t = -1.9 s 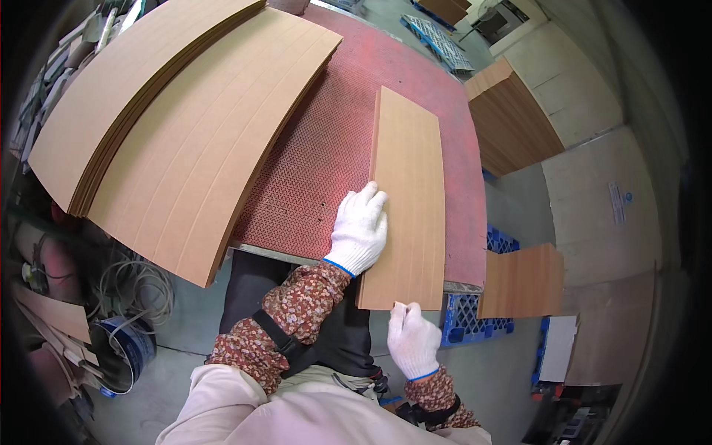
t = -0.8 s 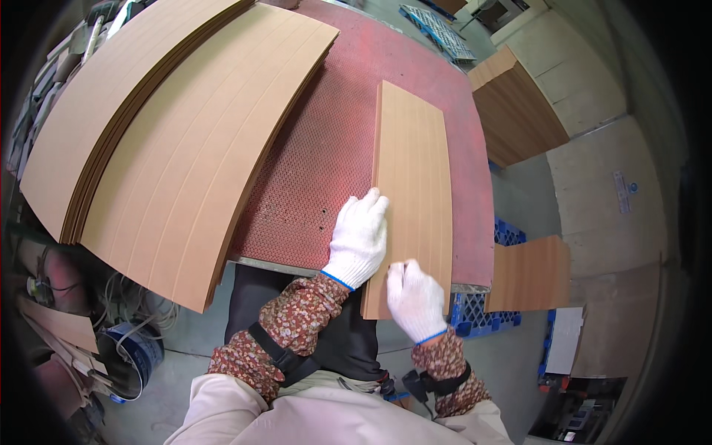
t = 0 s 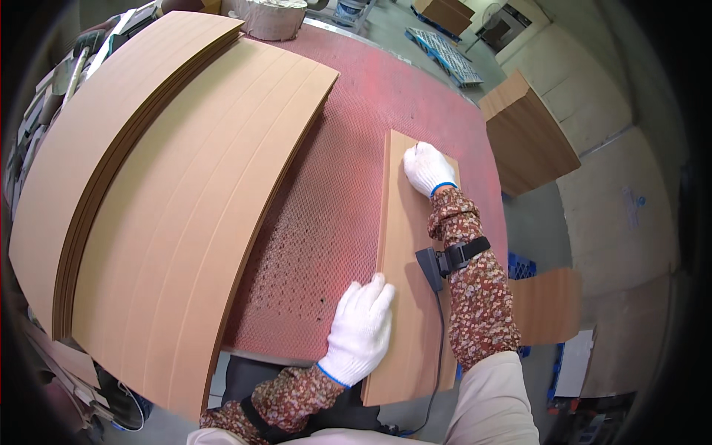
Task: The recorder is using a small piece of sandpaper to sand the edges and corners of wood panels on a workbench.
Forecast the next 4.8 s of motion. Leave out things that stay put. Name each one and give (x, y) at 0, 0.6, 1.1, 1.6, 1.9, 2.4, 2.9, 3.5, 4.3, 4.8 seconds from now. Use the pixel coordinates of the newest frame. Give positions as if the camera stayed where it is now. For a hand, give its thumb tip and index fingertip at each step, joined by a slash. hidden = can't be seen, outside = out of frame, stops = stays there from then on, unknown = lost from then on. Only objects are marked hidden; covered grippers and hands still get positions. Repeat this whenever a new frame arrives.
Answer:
small piece of sandpaper: (415, 147) (401, 138) (408, 209) (388, 360) (383, 384) (444, 372) (446, 370) (441, 391) (313, 412) (250, 361)
thin wood panel: (412, 239) (412, 239) (412, 239) (412, 239) (412, 239) (416, 279) (415, 281) (424, 290) (214, 239) (207, 205)
left hand: (381, 315)/(392, 287) (371, 338)/(381, 315) (372, 302)/(381, 280) (369, 301)/(375, 280) (371, 298)/(378, 278) (370, 350)/(372, 333) (368, 389)/(361, 360) (370, 398)/(372, 384) (186, 415)/(154, 399) (136, 367)/(122, 350)
right hand: (404, 156)/(410, 157) (400, 154)/(405, 153) (400, 213)/(407, 220) (379, 363)/(388, 367) (375, 388)/(384, 397) (440, 375)/(441, 376) (443, 372)/(443, 374) (447, 390)/(436, 381) (315, 415)/(316, 375) (248, 365)/(252, 321)

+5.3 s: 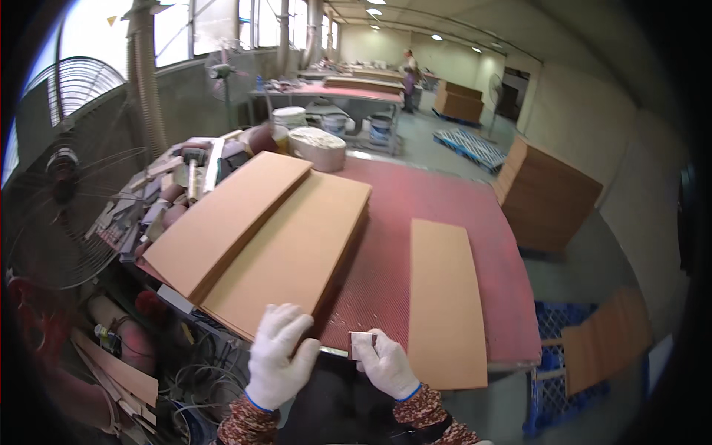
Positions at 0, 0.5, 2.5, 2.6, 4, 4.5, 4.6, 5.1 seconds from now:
small piece of sandpaper: (360, 344) (471, 371) (460, 220) (460, 219) (468, 326) (464, 377) (460, 375) (455, 357)
left hand: (308, 340)/(305, 319) (411, 310)/(405, 293) (432, 338)/(428, 312) (433, 340)/(429, 313) (411, 313)/(407, 297) stops
right hand: (358, 336)/(357, 344) (466, 371)/(469, 375) (458, 223)/(462, 226) (458, 222)/(462, 225) (463, 331)/(468, 335) (459, 380)/(465, 383) (455, 377)/(461, 380) (449, 359)/(458, 364)

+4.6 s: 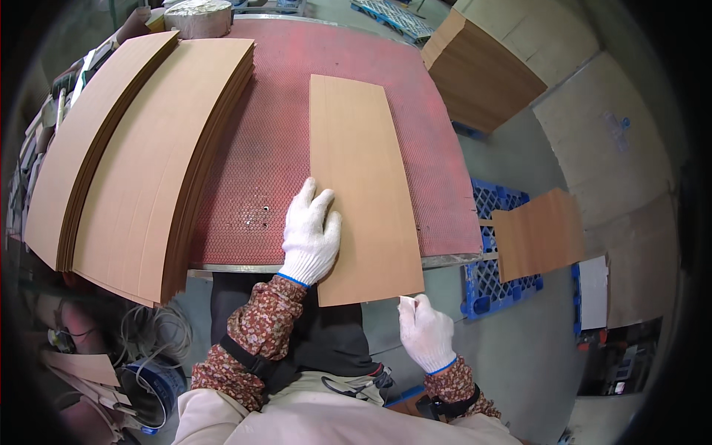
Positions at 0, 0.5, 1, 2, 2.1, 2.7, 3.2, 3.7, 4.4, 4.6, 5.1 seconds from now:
small piece of sandpaper: (407, 300) (398, 277) (376, 128) (374, 92) (359, 91) (396, 209) (402, 297) (388, 303) (370, 181) (364, 129) (375, 81)
left hand: (332, 215)/(325, 193) (331, 215)/(322, 191) (330, 217)/(322, 188) (331, 255)/(321, 222) (317, 231)/(307, 198) (327, 210)/(318, 182) unknown
right hand: (401, 304)/(408, 307) (391, 280)/(402, 285) (370, 131)/(379, 137) (366, 100)/(374, 102) (354, 96)/(360, 101) (388, 218)/(395, 220) (395, 301)/(405, 308) (380, 309)/(393, 315) (364, 189)/(373, 192) (356, 133)/(367, 141) (370, 85)/(376, 91)

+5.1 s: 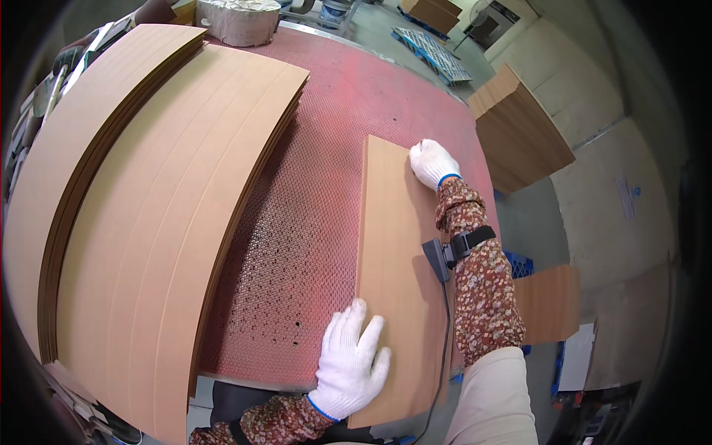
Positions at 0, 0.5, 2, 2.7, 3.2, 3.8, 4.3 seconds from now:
small piece of sandpaper: (421, 144) (425, 139) (373, 390) (372, 333) (392, 165) (389, 110) (390, 170)
left hand: (382, 354)/(379, 319) (383, 340)/(380, 307) (344, 303)/(341, 277) (338, 308)/(335, 283) (345, 313)/(343, 281) (343, 313)/(340, 276) (344, 316)/(340, 286)
right hand: (414, 149)/(418, 154) (418, 141)/(423, 146) (364, 393)/(373, 398) (363, 340)/(371, 345) (385, 170)/(392, 176) (382, 122)/(388, 126) (380, 178)/(385, 184)

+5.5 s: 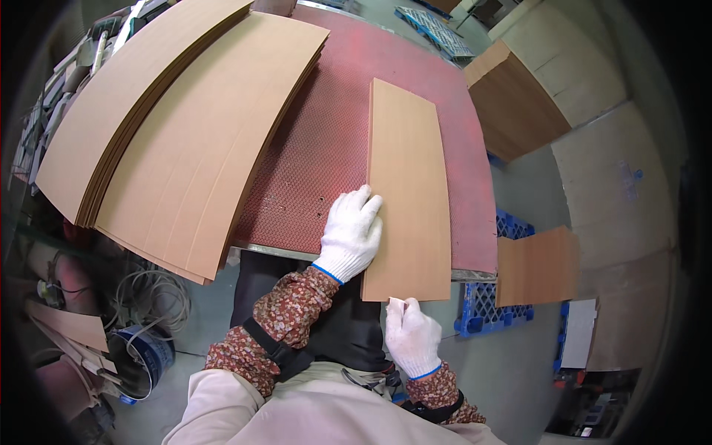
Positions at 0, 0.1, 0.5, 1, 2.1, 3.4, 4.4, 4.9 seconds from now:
small piece of sandpaper: (397, 301) (393, 300) (388, 291) (383, 251) (404, 106) (397, 151) (421, 275) (445, 273)
thin wood panel: (409, 181) (409, 181) (409, 181) (409, 181) (409, 181) (409, 181) (400, 183) (392, 183)
left hand: (373, 219)/(376, 200) (375, 218)/(378, 200) (365, 216)/(371, 196) (357, 207)/(362, 185) (363, 280)/(369, 248) (364, 219)/(369, 194) (364, 230)/(367, 211) (366, 265)/(365, 238)
right hand: (392, 303)/(400, 314) (387, 302)/(396, 313) (380, 296)/(390, 305) (375, 256)/(384, 263) (398, 120)/(403, 120) (387, 154)/(394, 165) (416, 277)/(421, 287) (445, 274)/(445, 281)

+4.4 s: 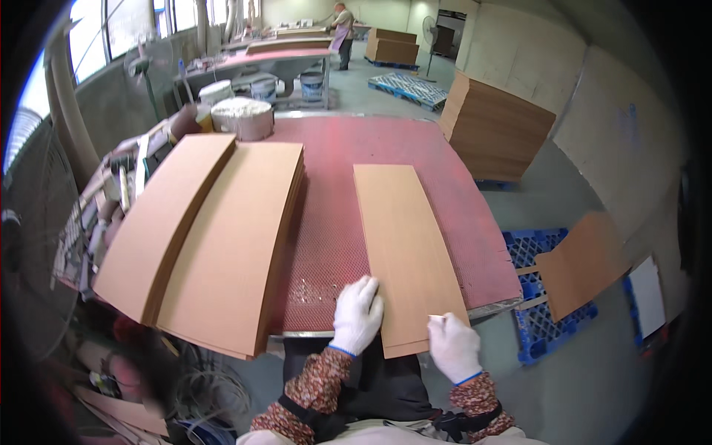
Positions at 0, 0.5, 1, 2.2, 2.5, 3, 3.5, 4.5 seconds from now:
small piece of sandpaper: (436, 318) (461, 310) (443, 343) (273, 332) (275, 329) (424, 343) (459, 334) (424, 217)
thin wood panel: (407, 247) (414, 249) (394, 264) (237, 242) (242, 240) (233, 235) stops
left hand: (377, 298)/(375, 282) (387, 324)/(380, 303) (349, 319)/(347, 302) (214, 334)/(201, 321) (203, 327)/(193, 312) (362, 306)/(358, 287) (389, 278)/(374, 259) (388, 280)/(374, 254)
right hand: (431, 321)/(440, 328) (460, 311)/(465, 316) (440, 338)/(440, 332) (268, 328)/(265, 311) (271, 318)/(270, 308) (420, 342)/(427, 344) (454, 337)/(461, 341) (421, 221)/(429, 226)

